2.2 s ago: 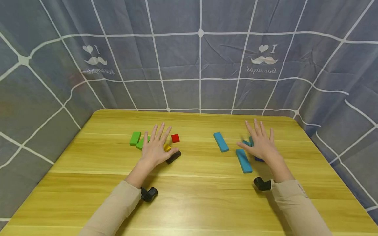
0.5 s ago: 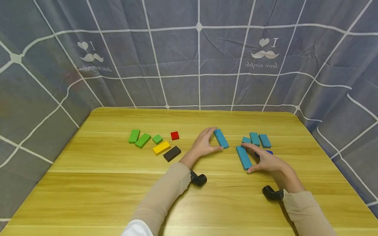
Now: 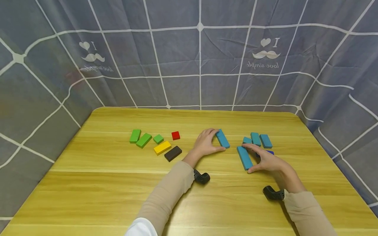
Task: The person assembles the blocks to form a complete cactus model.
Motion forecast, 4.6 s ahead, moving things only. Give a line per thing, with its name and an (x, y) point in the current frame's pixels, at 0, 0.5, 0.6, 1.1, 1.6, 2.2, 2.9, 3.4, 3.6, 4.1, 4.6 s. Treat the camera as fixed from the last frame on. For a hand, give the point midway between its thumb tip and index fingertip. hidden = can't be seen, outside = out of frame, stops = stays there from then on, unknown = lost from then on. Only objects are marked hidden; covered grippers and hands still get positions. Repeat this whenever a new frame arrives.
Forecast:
long light blue block: (245, 157) (242, 159) (240, 161) (225, 174) (218, 185) stops
long light blue block: (223, 139) (223, 139) (223, 139) (222, 139) (222, 138) (220, 139) (214, 152) (215, 155) stops
right hand: (243, 158) (240, 159) (239, 160) (223, 174) (214, 185) (214, 185) (214, 186) (213, 185) (213, 181) (215, 179) (215, 178)

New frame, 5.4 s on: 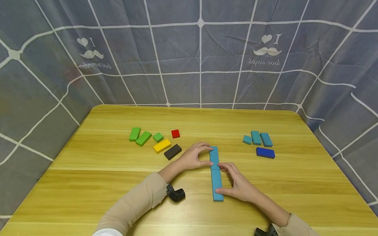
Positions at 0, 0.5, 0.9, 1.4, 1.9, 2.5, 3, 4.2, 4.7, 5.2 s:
small light blue square block: (247, 140) (247, 140) (247, 140) (247, 140) (247, 139) (247, 139) (246, 138) (213, 144) stops
left hand: (212, 157) (212, 167) (214, 169) (214, 170) (214, 172) stops

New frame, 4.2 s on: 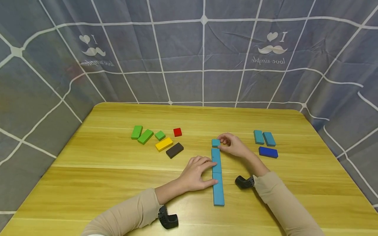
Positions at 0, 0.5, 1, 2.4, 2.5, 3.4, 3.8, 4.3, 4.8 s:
dark blue block: (268, 152) (268, 152) (268, 152) (268, 152) (269, 152) (254, 152) (235, 157) (230, 157) (230, 159)
right hand: (216, 143) (216, 142) (216, 144) (269, 149) (271, 151) (256, 153) (237, 157) (232, 159) (231, 160)

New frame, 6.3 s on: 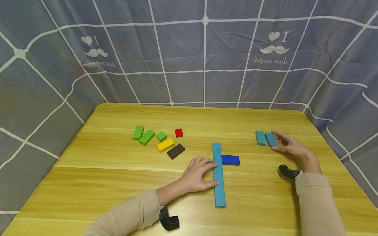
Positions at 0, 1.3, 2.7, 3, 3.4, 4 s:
medium light blue block: (271, 140) (243, 142) (235, 148) stops
right hand: (272, 139) (242, 143) (236, 146) (235, 146) (236, 146) (256, 135)

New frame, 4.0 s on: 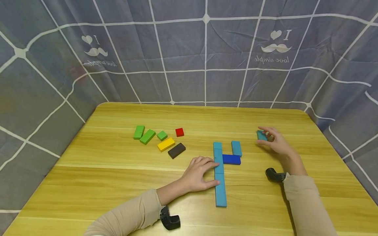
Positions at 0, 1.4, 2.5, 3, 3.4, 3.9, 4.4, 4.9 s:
medium light blue block: (262, 136) (239, 131) (234, 134) stops
right hand: (257, 135) (238, 131) (233, 131) (234, 132) (234, 132) (236, 132) (234, 140) (234, 142)

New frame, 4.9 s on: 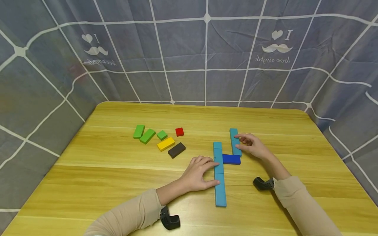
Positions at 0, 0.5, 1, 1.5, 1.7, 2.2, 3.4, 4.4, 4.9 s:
dark brown block: (177, 150) (177, 150) (177, 150) (176, 150) (180, 151) (186, 146) (215, 133) (217, 135) (217, 135)
left hand: (218, 173) (197, 152) (178, 147) (175, 149) (177, 150) (183, 145) (212, 133) stops

